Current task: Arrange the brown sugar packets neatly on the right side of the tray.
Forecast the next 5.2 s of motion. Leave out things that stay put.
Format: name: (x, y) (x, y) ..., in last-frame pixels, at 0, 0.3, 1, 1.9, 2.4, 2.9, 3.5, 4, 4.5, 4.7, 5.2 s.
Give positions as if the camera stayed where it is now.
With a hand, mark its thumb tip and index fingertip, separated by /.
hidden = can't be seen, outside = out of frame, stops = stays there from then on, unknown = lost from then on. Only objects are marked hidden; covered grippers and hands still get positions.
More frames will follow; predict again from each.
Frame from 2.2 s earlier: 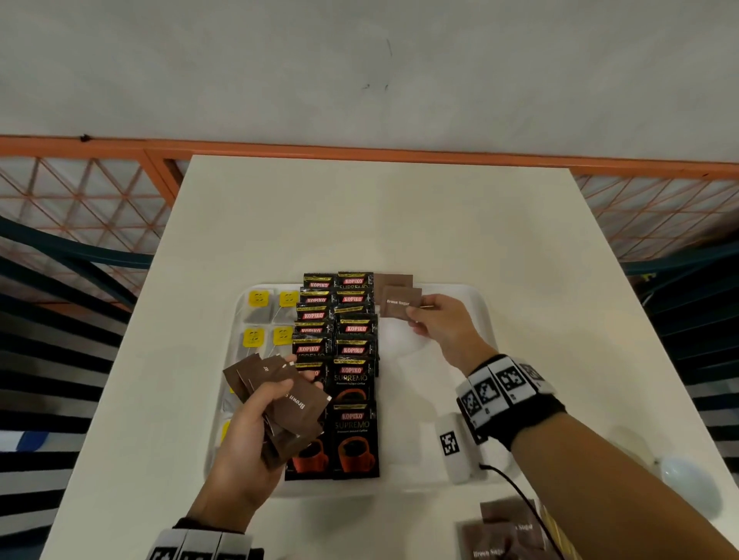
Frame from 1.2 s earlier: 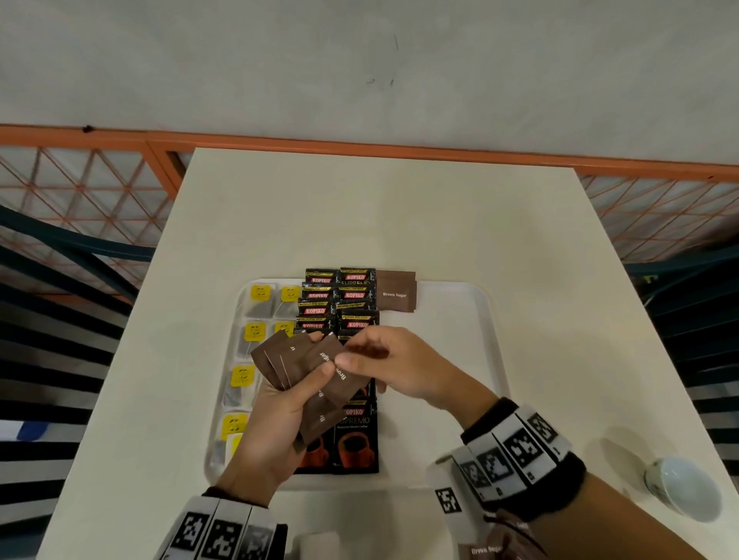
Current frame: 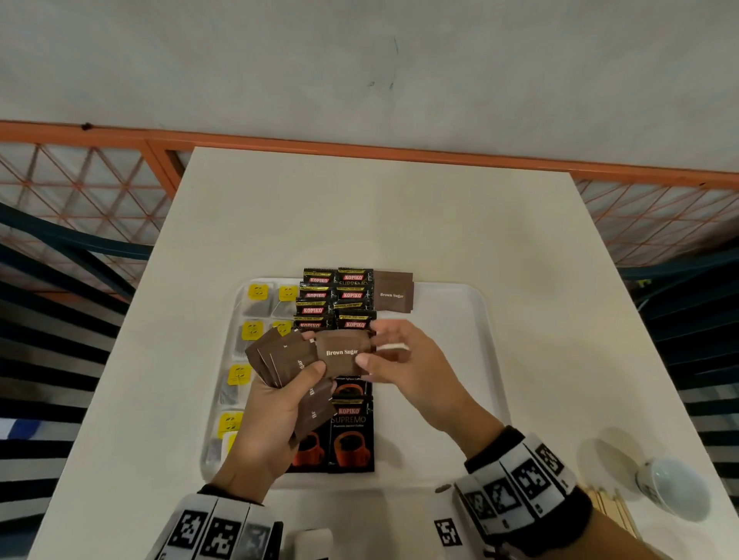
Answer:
bunch of brown sugar packets: (293, 375) (289, 392) (289, 392) (287, 392) (288, 391) (287, 391) (298, 391) (301, 378) (300, 375) (296, 373) (299, 388)
brown sugar packet: (343, 352) (389, 314) (406, 295) (389, 312) (395, 314) (405, 302) (392, 305) stops
brown sugar packet: hidden hidden hidden hidden hidden hidden hidden (343, 361) (349, 358) (350, 367) (393, 323)
black Kopiko coffee sachet: (353, 324) (353, 324) (353, 324) (360, 343) stops
left hand: (319, 362)/(317, 335) (308, 367)/(315, 357) (295, 369)/(314, 347) (292, 369)/(312, 344) (294, 372)/(313, 349) (291, 371)/(308, 349) (310, 370)/(329, 349) (328, 359)/(330, 338) (325, 355)/(333, 341) (327, 368)/(323, 341) (314, 363)/(335, 359)
right hand: (360, 356)/(363, 331) (401, 320)/(403, 317) (421, 301)/(413, 301) (396, 322)/(391, 315) (402, 321)/(397, 318) (420, 304)/(414, 305) (408, 299)/(421, 294) (344, 357)/(342, 351) (360, 379)/(342, 362) (371, 357)/(364, 342) (408, 320)/(407, 319)

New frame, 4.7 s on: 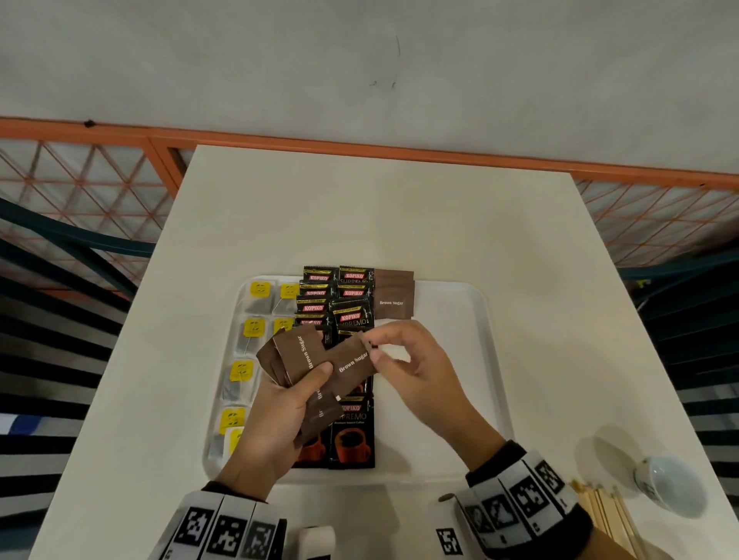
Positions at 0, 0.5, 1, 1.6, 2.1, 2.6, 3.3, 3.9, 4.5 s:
bunch of brown sugar packets: (298, 369) (300, 384) (301, 384) (311, 375) (306, 381) (313, 377) (306, 389) (320, 381) (308, 376)
brown sugar packet: (351, 363) (394, 320) (395, 314) (396, 311) (396, 311) (396, 311) (396, 311) hidden hidden
brown sugar packet: hidden hidden hidden (341, 348) (342, 352) (361, 374) (401, 325) (394, 321) (394, 321)
left hand: (328, 365)/(324, 338) (315, 360)/(336, 356) (311, 369)/(334, 360) (343, 364)/(349, 355) (306, 333)/(339, 340) (349, 371)/(343, 346) (316, 373)/(328, 343) (340, 365)/(344, 347) (339, 366)/(338, 339)
right hand: (372, 354)/(365, 339) (409, 318)/(407, 317) (409, 307)/(414, 305) (358, 339)/(352, 341) (366, 357)/(356, 350) (372, 369)/(362, 353) (414, 323)/(415, 320) (369, 336)/(366, 345) (368, 375)/(352, 363)

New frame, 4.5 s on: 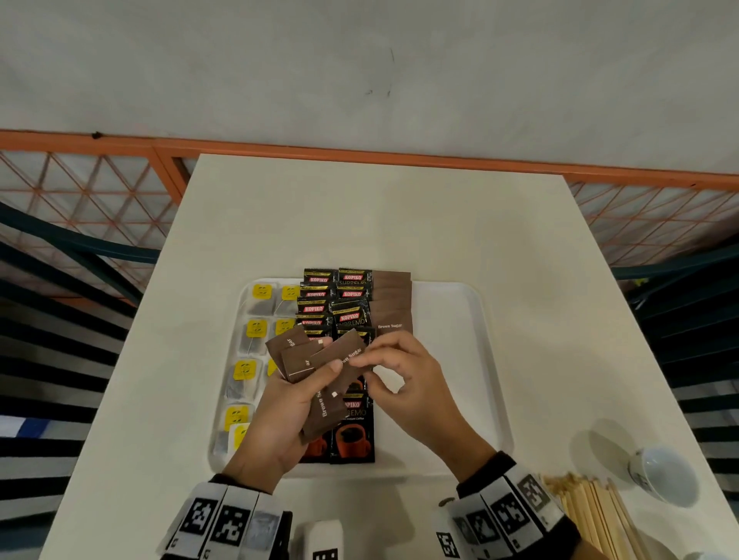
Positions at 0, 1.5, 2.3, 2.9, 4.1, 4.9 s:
bunch of brown sugar packets: (309, 372) (318, 381) (316, 375) (325, 371) (319, 393) (301, 388)
brown sugar packet: (344, 354) (392, 339) (394, 337) (396, 335) hidden hidden
brown sugar packet: hidden (342, 396) (380, 344) (370, 371) (392, 350) hidden
brown sugar packet: hidden hidden hidden hidden (335, 392) (384, 367)
left hand: (339, 361)/(338, 337) (333, 363)/(337, 347) (350, 354)/(351, 356) (362, 379)/(357, 353) (333, 376)/(340, 366) (330, 364)/(340, 371)
right hand: (366, 370)/(351, 359) (406, 330)/(412, 328) (381, 350)/(385, 345) (391, 366)/(381, 353) (405, 350)/(413, 347) (395, 362)/(391, 357)

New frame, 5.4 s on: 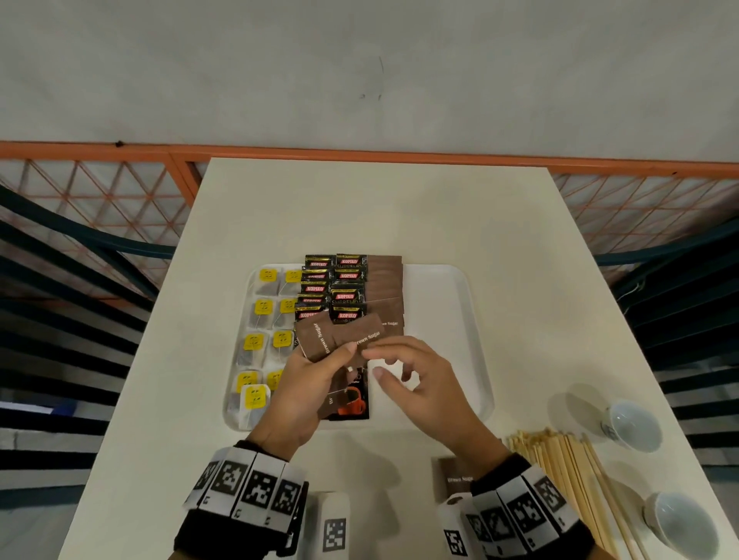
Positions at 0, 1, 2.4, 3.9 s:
bunch of brown sugar packets: (321, 351) (311, 391) (318, 383) (324, 420)
brown sugar packet: (359, 336) (388, 337) (383, 330) hidden
brown sugar packet: hidden hidden (349, 353) (349, 369)
left hand: (354, 342)/(357, 330) (318, 371)/(332, 364) (338, 353)/(341, 342) (343, 374)/(346, 362)
right hand: (375, 368)/(363, 348) (398, 337)/(401, 339) (370, 371)/(360, 357) (351, 378)/(353, 367)

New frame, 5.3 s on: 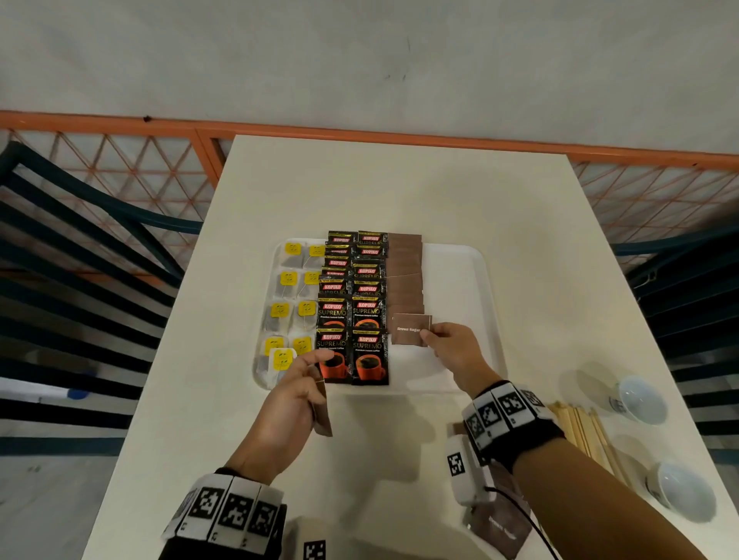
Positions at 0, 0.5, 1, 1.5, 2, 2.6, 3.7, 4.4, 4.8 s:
pile of brown sugar packets: (497, 508) (497, 508) (497, 508) (497, 508) (547, 514) (568, 528) (449, 525) (288, 450) (306, 433)
brown sugar packet: (320, 404) (344, 373) (388, 353) (407, 341) stops
left hand: (321, 399)/(339, 357) (340, 376)/(343, 341) (350, 365)/(357, 345) (364, 404)/(374, 389) (496, 477)/(491, 419) (504, 517)/(512, 418) (407, 429)/(413, 401) (319, 391)/(336, 369) (329, 384)/(337, 358)
right hand: (423, 330)/(420, 331) (404, 327)/(404, 334) (404, 352)/(401, 349) (417, 337)/(428, 336) (505, 497)/(517, 448) (504, 544)/(524, 477) (409, 437)/(421, 402) (375, 408)/(358, 380) (359, 419)/(359, 389)

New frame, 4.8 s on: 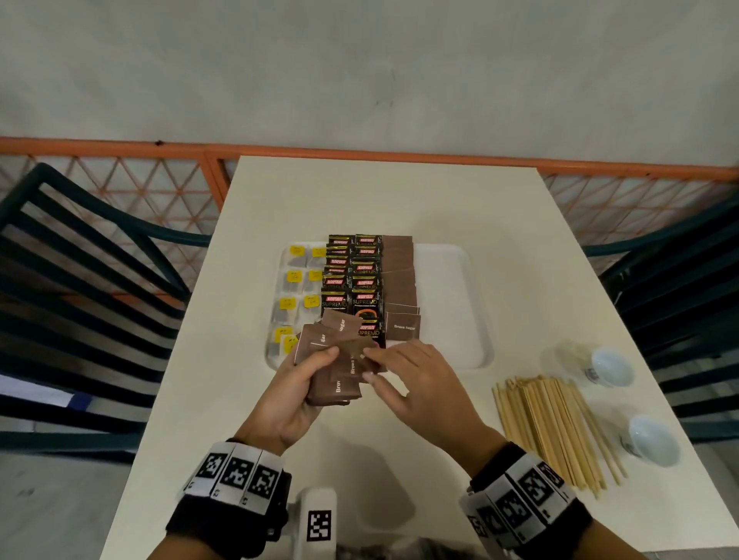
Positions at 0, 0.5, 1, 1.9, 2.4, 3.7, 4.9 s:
pile of brown sugar packets: (331, 358) (305, 367) (307, 366) (343, 355) (329, 360) (348, 349) (336, 353)
brown sugar packet: (358, 359) (417, 338) (402, 332) hidden hidden hidden hidden
brown sugar packet: hidden hidden hidden hidden hidden (387, 348) (403, 351)
left hand: (339, 350)/(345, 332) (307, 360)/(309, 341) (308, 360)/(312, 342) (351, 347)/(352, 331) (336, 351)/(343, 336) (362, 349)/(356, 327) (353, 340)/(347, 332)
right hand: (367, 373)/(366, 352) (424, 345)/(430, 342) (412, 336)/(424, 333) (404, 333)/(405, 322) (406, 346)/(416, 341) (384, 350)/(386, 325) (409, 345)/(420, 339)

